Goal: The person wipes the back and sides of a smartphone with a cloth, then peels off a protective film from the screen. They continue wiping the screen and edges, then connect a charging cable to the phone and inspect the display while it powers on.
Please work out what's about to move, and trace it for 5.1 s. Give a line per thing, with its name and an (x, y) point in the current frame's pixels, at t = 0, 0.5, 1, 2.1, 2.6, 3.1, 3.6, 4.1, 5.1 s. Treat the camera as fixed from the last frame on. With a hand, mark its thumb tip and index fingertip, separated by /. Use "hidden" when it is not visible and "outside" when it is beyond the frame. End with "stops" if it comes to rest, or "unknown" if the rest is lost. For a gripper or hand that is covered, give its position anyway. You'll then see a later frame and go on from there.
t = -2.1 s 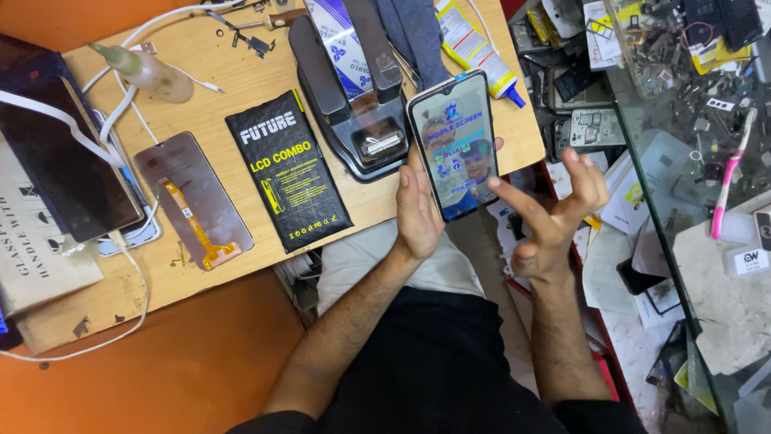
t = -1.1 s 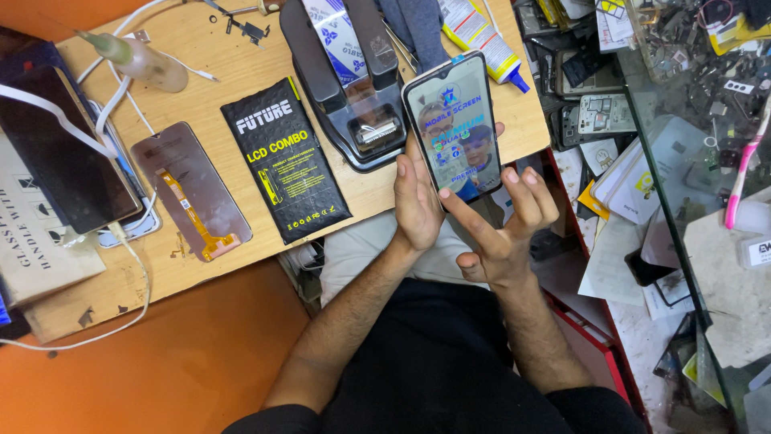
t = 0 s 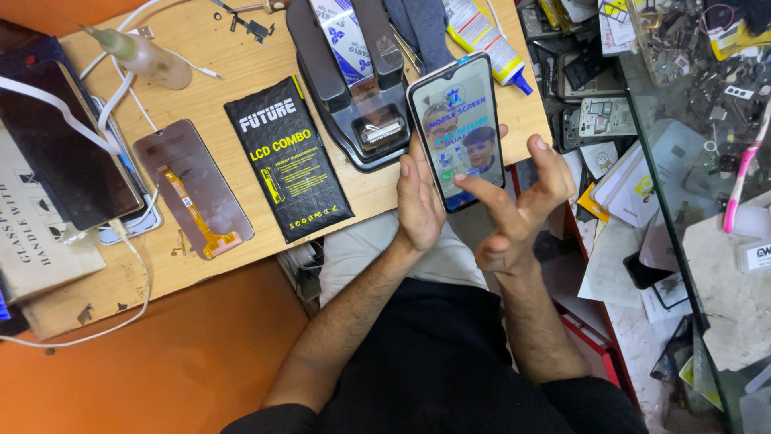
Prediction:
smartphone with printed screen film: (458, 133) (456, 141) (461, 145) (504, 171) (561, 154) (547, 158) (550, 161) (547, 161) (554, 172)
flat white charging cable: (63, 108) (63, 108) (63, 108) (63, 108) (63, 108) (63, 108) outside outside (55, 174)
left hand: (400, 158)/(451, 105) (390, 154)/(453, 107) (394, 150)/(460, 110) (448, 173)/(493, 139) (451, 258)/(450, 248) (161, 104)/(117, 61) (115, 53)/(92, 53) outside (317, 208)/(296, 186)
right hand: (499, 243)/(465, 177) (477, 241)/(479, 214) (492, 235)/(497, 206) (502, 231)/(509, 154) (551, 205)/(556, 151) (542, 208)/(541, 152) (543, 207)/(547, 147) (540, 207)/(542, 148) (551, 223)/(548, 151)

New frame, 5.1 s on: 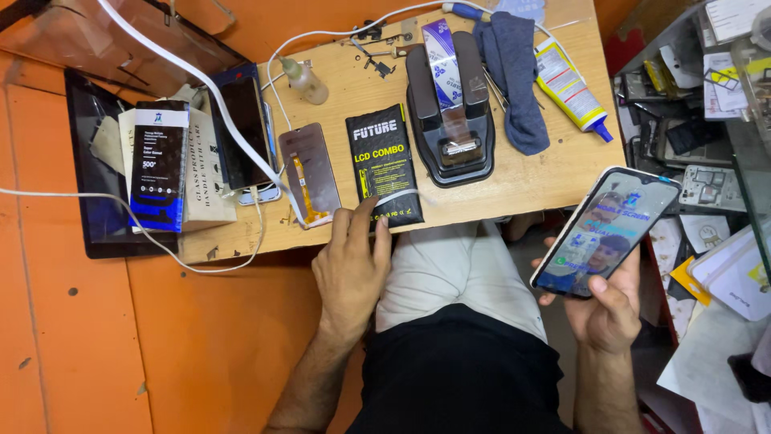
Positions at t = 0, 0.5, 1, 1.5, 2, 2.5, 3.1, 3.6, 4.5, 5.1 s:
smartphone with printed screen film: (606, 233) (607, 231) (601, 236) (601, 239) (590, 206) (580, 211) (609, 215) (610, 215) (608, 217) (582, 214)
flat white charging cable: (247, 147) (207, 106) (223, 122) (208, 155) (299, 217) (329, 209) (339, 195) (330, 197) (329, 201) (353, 229)
left hand: (390, 221)/(377, 200) (350, 192)/(347, 178) (305, 157)/(308, 132) (318, 139)/(314, 126) (497, 273)/(488, 256) (523, 264)/(515, 246) (519, 258)/(509, 245) (511, 261)/(503, 251) (504, 258)/(496, 247) (494, 266)/(484, 241)
right hand: (598, 278)/(602, 214) (598, 278)/(601, 220) (595, 281)/(595, 225) (593, 286)/(595, 227) (566, 247)/(578, 209) (569, 239)/(567, 210) (559, 244)/(588, 210) (544, 248)/(592, 211) (532, 251)/(585, 212) (553, 269)/(581, 212)

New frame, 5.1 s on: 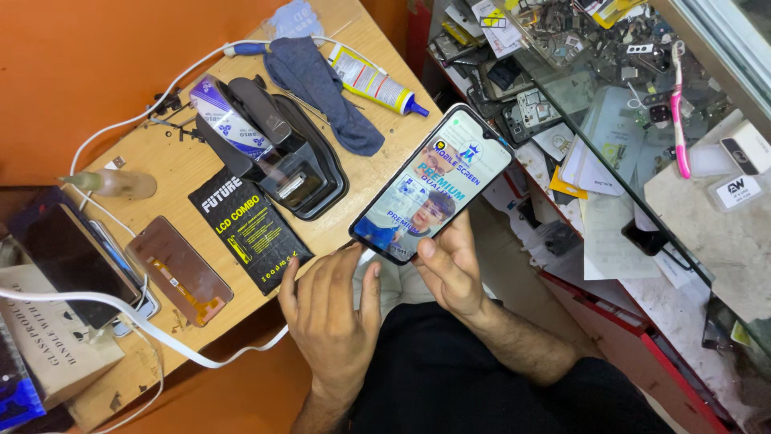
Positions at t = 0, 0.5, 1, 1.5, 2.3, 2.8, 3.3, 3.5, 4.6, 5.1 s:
smartphone with printed screen film: (431, 184) (433, 183) (525, 59) outside outside (527, 12) (461, 134) (468, 131) hidden hidden
flat white charging cable: (151, 328) (154, 326) (236, 238) (260, 23) (246, 32) (229, 63) (201, 166) (195, 144) (177, 222) (182, 182)
left hand: (377, 266)/(355, 249) (383, 278)/(364, 268) (435, 300)/(435, 290) (413, 286)/(413, 278) (441, 287)/(438, 278) (447, 284)/(441, 268) (367, 234)/(341, 209) (371, 237)/(345, 216) (159, 231)/(109, 223) (238, 244)/(229, 235)
right hand: (426, 246)/(434, 181) (431, 245)/(436, 178) (520, 179)/(518, 65) (588, 36)/outside (542, 47)/outside (490, 113)/(516, 23) (405, 241)/(446, 152) (407, 238)/(452, 148) unknown

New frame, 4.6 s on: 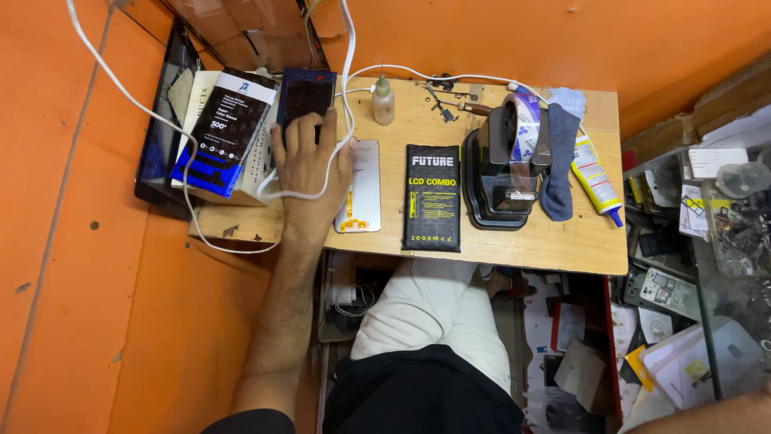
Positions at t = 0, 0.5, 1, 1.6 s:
flat white charging cable: (342, 142) (370, 119) stops
left hand: (357, 146)/(333, 114) (399, 201)/(399, 189) (393, 197)/(394, 188) (392, 197)/(391, 190)

